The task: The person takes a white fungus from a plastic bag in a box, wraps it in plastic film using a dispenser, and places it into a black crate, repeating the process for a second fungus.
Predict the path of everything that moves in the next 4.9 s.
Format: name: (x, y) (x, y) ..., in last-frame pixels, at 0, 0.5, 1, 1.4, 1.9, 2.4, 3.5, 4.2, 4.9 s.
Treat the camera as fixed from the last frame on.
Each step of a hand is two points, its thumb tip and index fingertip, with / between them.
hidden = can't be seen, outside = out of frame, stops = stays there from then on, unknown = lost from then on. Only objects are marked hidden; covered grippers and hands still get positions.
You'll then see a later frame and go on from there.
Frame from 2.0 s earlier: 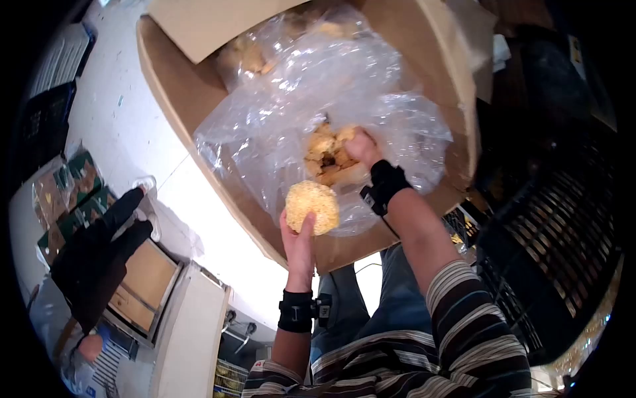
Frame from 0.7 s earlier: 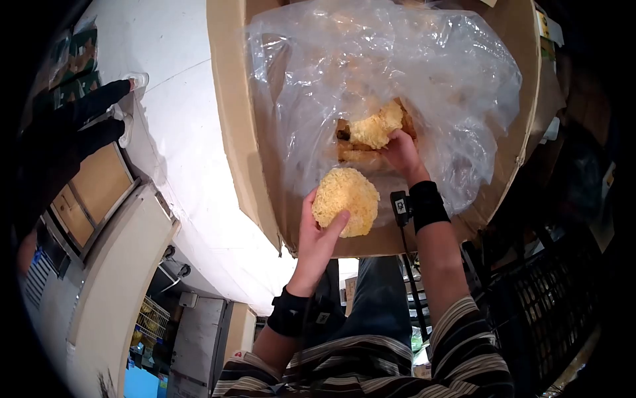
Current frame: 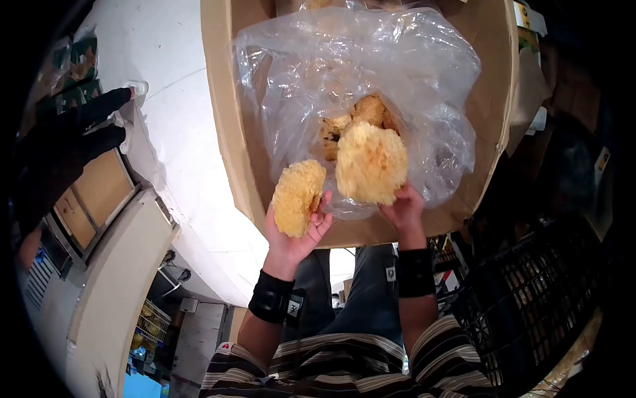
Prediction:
smaller round white fungus: (298, 197) (312, 218) (365, 394) outside outside outside (518, 349) (515, 334) hidden
larger frilly white fungus: (372, 162) (385, 242) (407, 384) outside outside hidden hidden hidden (513, 364)
left hand: (282, 190)/(317, 179) (314, 218)/(346, 190) (306, 394)/(364, 335) unknown
right hand: (403, 190)/(386, 158) (432, 268)/(407, 202) outside/(462, 357) outside outside outside (517, 355)/(521, 343) (511, 337)/(515, 328) (505, 373)/(512, 367)

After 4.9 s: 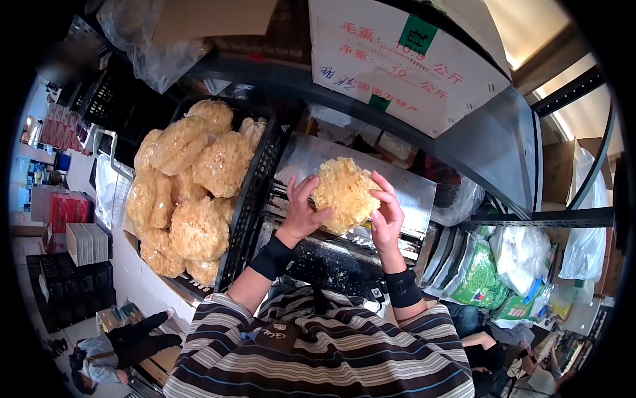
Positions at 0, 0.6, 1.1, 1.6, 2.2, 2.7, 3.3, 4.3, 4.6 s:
larger frilly white fungus: (345, 194) (348, 190) (362, 168) (358, 172) (359, 172) stops
left hand: (337, 207)/(335, 198) (336, 204)/(345, 204) (342, 201)/(360, 188) (350, 187)/(339, 162) (350, 172)/(341, 152) (349, 173)/(334, 150) (348, 171)/(346, 151) (283, 223)/(285, 222) (287, 222)/(290, 221)
right hand: (377, 207)/(373, 190) (385, 199)/(380, 169) (374, 180)/(391, 155) (370, 181)/(387, 161) (378, 185)/(392, 171) (389, 188)/(395, 181) (370, 184)/(386, 174) (385, 254)/(378, 255) (383, 253)/(381, 256)

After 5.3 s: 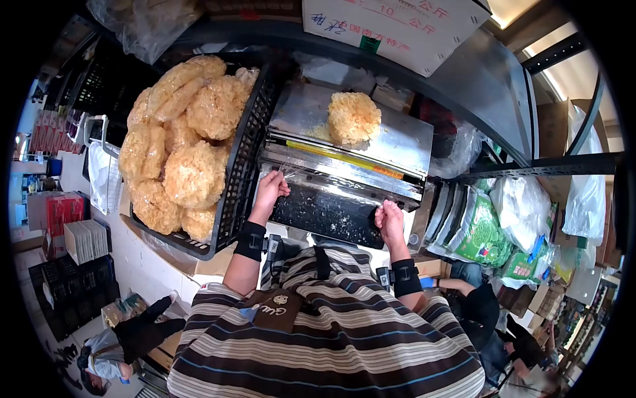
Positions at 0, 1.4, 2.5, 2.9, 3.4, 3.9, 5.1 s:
larger frilly white fungus: (354, 118) (354, 118) (353, 125) (350, 129) (346, 145) (347, 161) (346, 193)
clear plastic wrapping film: (333, 191) (373, 69) (353, 131) (351, 131) (347, 143) (349, 159) (347, 187)
left hand: (285, 170)/(288, 177) (354, 49)/(358, 45) (348, 100)/(336, 98) (348, 132)/(347, 107) (343, 155)/(342, 115) (339, 180)/(345, 132) (333, 205)/(348, 165)
right hand: (390, 198)/(385, 205) (411, 80)/(405, 81) (375, 108)/(373, 112) (365, 133)/(361, 116) (363, 164)/(364, 120) (364, 186)/(368, 133) (353, 208)/(361, 169)

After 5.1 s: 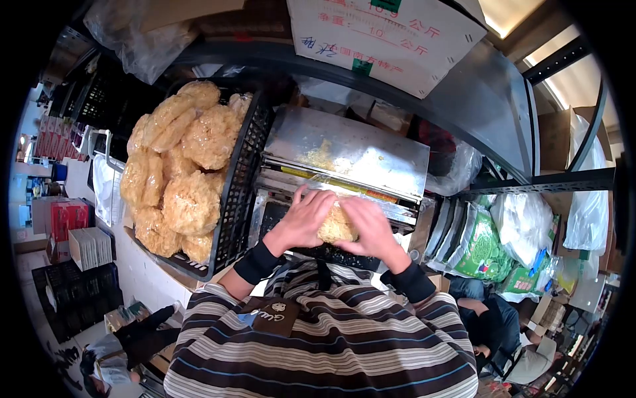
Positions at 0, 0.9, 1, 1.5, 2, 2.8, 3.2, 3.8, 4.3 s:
larger frilly white fungus: (337, 222) (332, 236) (330, 244) (319, 292) (324, 265) (328, 239) (325, 245) (317, 244) (307, 241)
clear plastic wrapping film: (337, 217) (332, 220) (329, 225) (313, 264) (325, 244) (328, 227) (333, 237) (334, 238) (333, 242)
left hand: (325, 233)/(339, 195) (322, 252)/(332, 218) (319, 260)/(328, 230) (300, 305)/(314, 294) (311, 286)/(323, 248) (329, 249)/(318, 236) (325, 250)/(321, 235) (317, 254)/(315, 238) (307, 248)/(308, 236)
right hand: (342, 238)/(350, 200) (345, 255)/(334, 227) (342, 263)/(329, 239) (330, 309)/(315, 300) (330, 289)/(328, 245) (338, 243)/(334, 222) (348, 241)/(346, 233) (346, 238)/(341, 231) (358, 241)/(349, 227)

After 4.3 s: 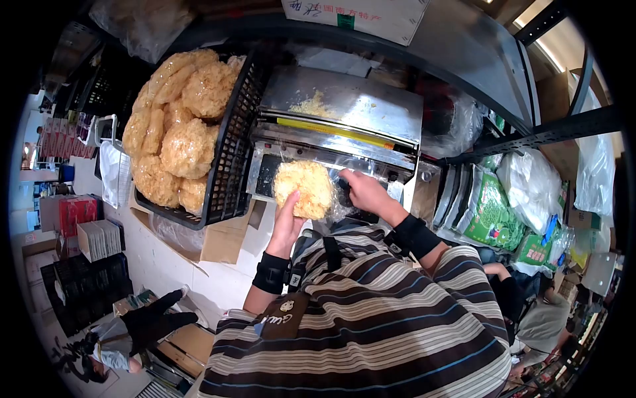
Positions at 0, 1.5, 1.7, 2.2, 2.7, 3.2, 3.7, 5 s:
larger frilly white fungus: (303, 189) (291, 198) (288, 202) (285, 201) (290, 202) (289, 201) (281, 202) (258, 267)
clear plastic wrapping film: (328, 186) (306, 187) (303, 192) (303, 197) (303, 192) (302, 192) (297, 191) (260, 271)
left hand: (300, 190)/(303, 181) (287, 196)/(289, 190) (285, 200)/(287, 192) (280, 197)/(284, 191) (286, 198)/(287, 190) (283, 198)/(286, 191) (275, 199)/(279, 192) (249, 265)/(251, 247)
right hand: (355, 186)/(345, 171) (308, 200)/(301, 187) (306, 206)/(296, 195) (315, 188)/(309, 197) (320, 190)/(326, 186) (316, 186)/(312, 179) (328, 188)/(314, 175) (253, 254)/(244, 239)

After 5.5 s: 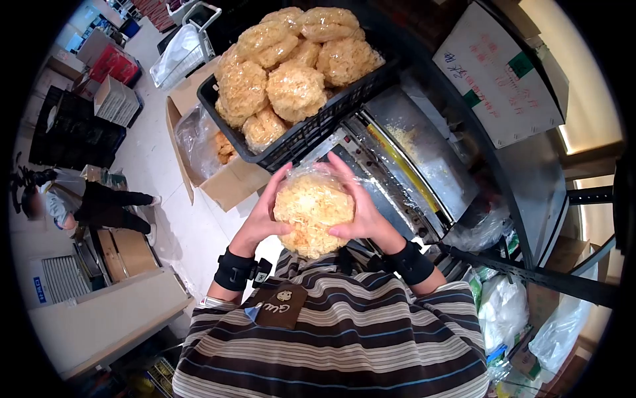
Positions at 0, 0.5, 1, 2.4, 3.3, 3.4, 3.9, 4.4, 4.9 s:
larger frilly white fungus: (313, 213) (330, 216) (328, 229) (319, 244) (319, 241) (320, 241) (322, 240) (321, 245) (316, 250)
clear plastic wrapping film: (316, 194) (347, 205) (346, 220) (348, 237) (349, 233) (350, 232) (351, 232) (351, 235) (347, 239)
left hand: (300, 226)/(294, 163) (321, 241)/(333, 172) (317, 247)/(338, 194) (311, 260)/(331, 210) (310, 258)/(333, 208) (311, 257)/(333, 206) (314, 256)/(335, 205) (311, 258)/(333, 209) (308, 264)/(331, 218)
right hand: (333, 229)/(334, 151) (373, 213)/(372, 181) (367, 216)/(370, 205) (387, 214)/(382, 227) (361, 214)/(359, 216) (366, 211)/(363, 214) (365, 208)/(359, 198) (371, 202)/(357, 207) (387, 210)/(393, 208)

